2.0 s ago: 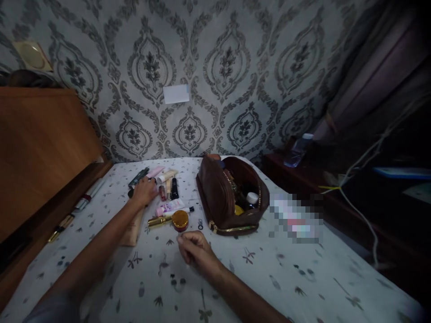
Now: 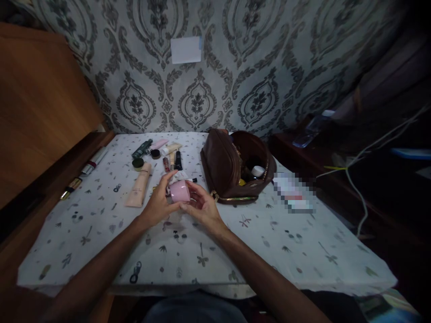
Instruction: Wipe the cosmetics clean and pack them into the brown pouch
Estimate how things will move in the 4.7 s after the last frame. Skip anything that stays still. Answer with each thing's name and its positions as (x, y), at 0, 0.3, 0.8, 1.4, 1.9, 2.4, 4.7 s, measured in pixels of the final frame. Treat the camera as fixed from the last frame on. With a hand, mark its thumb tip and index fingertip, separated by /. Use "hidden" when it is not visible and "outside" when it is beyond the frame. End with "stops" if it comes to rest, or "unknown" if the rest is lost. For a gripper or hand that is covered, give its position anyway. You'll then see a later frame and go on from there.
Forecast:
pink round jar: (180, 191) (180, 191) (191, 189) (200, 195) (192, 192) (184, 191) (212, 196)
white wipe: (171, 182) (169, 185) (176, 188) (188, 186) (182, 191) (173, 196) (185, 211)
left hand: (186, 200)/(177, 171) (181, 198)/(180, 175) (183, 193)/(180, 178) (189, 211)/(201, 200) (193, 209)/(189, 182) (187, 200)/(184, 182) (184, 187)/(179, 187)
right hand: (181, 205)/(185, 181) (180, 207)/(184, 182) (183, 200)/(195, 188) (185, 203)/(188, 188) (189, 195)/(191, 186) (190, 193)/(185, 187) (207, 212)/(211, 188)

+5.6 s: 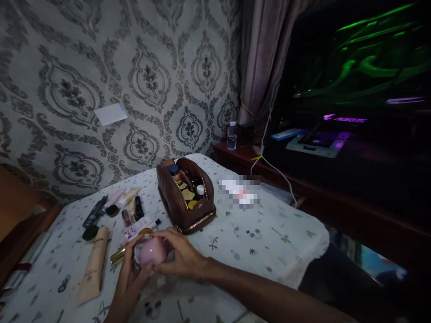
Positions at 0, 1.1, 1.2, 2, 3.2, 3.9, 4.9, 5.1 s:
pink round jar: (153, 252) (155, 266) (154, 266) (150, 264) (150, 254) (155, 248) (155, 251) (159, 255)
white wipe: (138, 258) (141, 254) (140, 254) (140, 272) (152, 279) (154, 274) (141, 257) (144, 260)
left hand: (148, 256)/(141, 236) (142, 253)/(144, 240) (143, 254)/(146, 242) (152, 260)/(147, 240) (155, 258)/(146, 235) (154, 257)/(150, 238) (147, 259)/(147, 239) (145, 266)/(151, 242)
right hand: (151, 276)/(150, 237) (153, 299)/(145, 251) (154, 297)/(145, 252) (152, 288)/(147, 247) (153, 275)/(152, 235) (155, 266)/(156, 225) (154, 262)/(151, 238) (154, 268)/(150, 243)

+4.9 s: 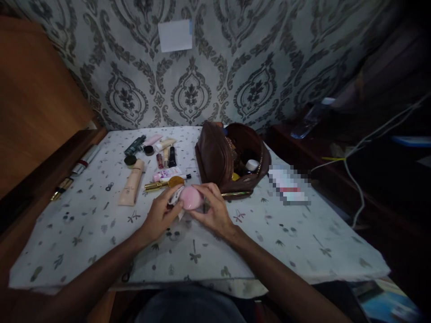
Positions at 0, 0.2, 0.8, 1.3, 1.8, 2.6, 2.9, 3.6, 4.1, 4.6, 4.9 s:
pink round jar: (191, 198) (191, 203) (194, 196) (192, 198) (192, 198) (254, 154) (252, 125) (227, 138) (227, 138) hidden hidden
white wipe: (176, 197) (180, 201) (179, 189) (179, 195) (178, 197) (179, 209) (183, 211) (189, 215) stops
left hand: (182, 201)/(184, 186) (180, 206)/(190, 190) (181, 208)/(190, 202) (185, 209)/(189, 189) (183, 207)/(185, 188) (175, 193)/(176, 188) (181, 195)/(181, 191) (188, 204)/(188, 199) stops
right hand: (187, 206)/(190, 187) (185, 210)/(187, 190) (186, 204)/(191, 187) (187, 206)/(191, 187) (189, 208)/(192, 187) (240, 166)/(254, 143) (241, 132)/(250, 119) (227, 139)/(229, 140) (227, 140)/(229, 138) (226, 144)/(220, 138) (225, 144)/(220, 139)

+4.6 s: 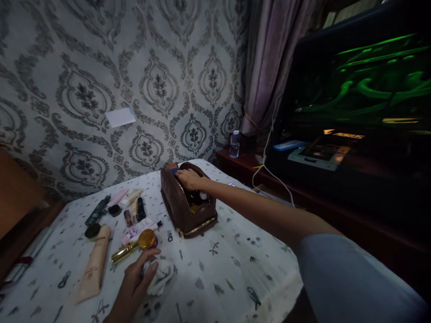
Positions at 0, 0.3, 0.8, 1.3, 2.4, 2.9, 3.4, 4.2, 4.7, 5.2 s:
white wipe: (160, 274) (158, 274) (149, 279) (132, 269) (141, 245) (139, 251) (149, 253) (132, 249) (138, 246) (141, 247)
left hand: (156, 261)/(159, 252) (154, 260)/(159, 252) (154, 265)/(160, 265) (132, 252)/(137, 250) (146, 249)/(145, 234) (145, 253)/(141, 244) (151, 258)/(152, 244) (136, 246)/(135, 240) (137, 253)/(141, 235) (135, 261)/(145, 239)
right hand: (182, 183)/(176, 179) (181, 183)/(177, 180) (161, 185)/(157, 186) (147, 248)/(148, 226) (149, 250)/(145, 239) (146, 250)/(147, 236) (150, 250)/(143, 239) (141, 257)/(145, 232) (144, 240)/(148, 235) (152, 228)/(147, 238)

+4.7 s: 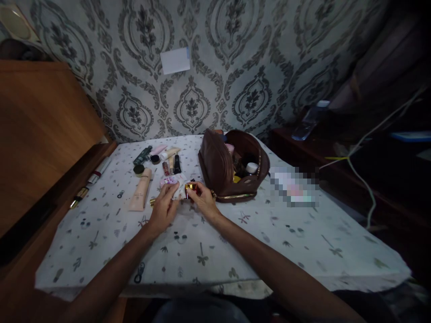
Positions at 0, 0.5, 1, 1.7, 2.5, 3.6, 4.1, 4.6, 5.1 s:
white wipe: (179, 191) (181, 192) (174, 191) (181, 189) (170, 194) (171, 191) (175, 193) (178, 190) (173, 189)
red jar with gold lid: (191, 190) (191, 189) (188, 188) (189, 188) (181, 188) (181, 191) (186, 191) (189, 189) (185, 191)
left hand: (178, 196)/(182, 184) (175, 201)/(186, 188) (175, 196)/(177, 184) (183, 202)/(188, 189) (182, 196)/(177, 184) (173, 196)/(176, 179) (172, 201)/(183, 185) (168, 203)/(184, 201) (168, 199)/(173, 183)
right hand: (186, 188)/(186, 186) (195, 181)/(186, 188) (192, 185)/(188, 182) (190, 186)/(189, 185) (183, 196)/(185, 179) (183, 196)/(183, 181) (187, 189)/(185, 187) (194, 178)/(185, 190) (187, 191)/(187, 185)

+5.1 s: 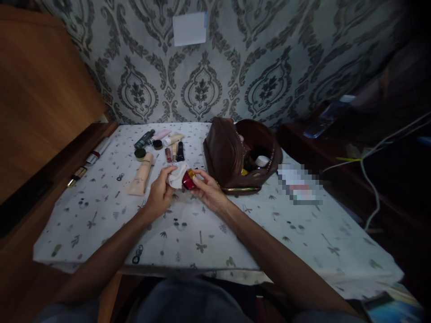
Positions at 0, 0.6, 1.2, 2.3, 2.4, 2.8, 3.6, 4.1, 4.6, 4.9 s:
white wipe: (177, 176) (189, 186) (179, 182) (187, 196) (189, 197) (189, 200) (190, 196) (158, 173) (131, 153) hidden
red jar with gold lid: (190, 179) (198, 185) (230, 158) (239, 147) (240, 146) (242, 146) (245, 148) stops
left hand: (170, 185)/(177, 170) (176, 193)/(195, 182) (176, 187)/(177, 178) (179, 197)/(189, 190) (181, 198)/(191, 191) (177, 201)/(191, 193) (177, 199)/(193, 192) (156, 173)/(161, 170) (131, 156)/(138, 147) (141, 161)/(145, 148)
right hand: (192, 179)/(192, 173) (181, 194)/(184, 178) (228, 173)/(234, 148) (244, 153)/(245, 145) (244, 153)/(246, 145) (244, 148)/(243, 139) (262, 179)/(254, 178) (263, 177)/(256, 174) (227, 191)/(219, 191) (184, 193)/(180, 199)

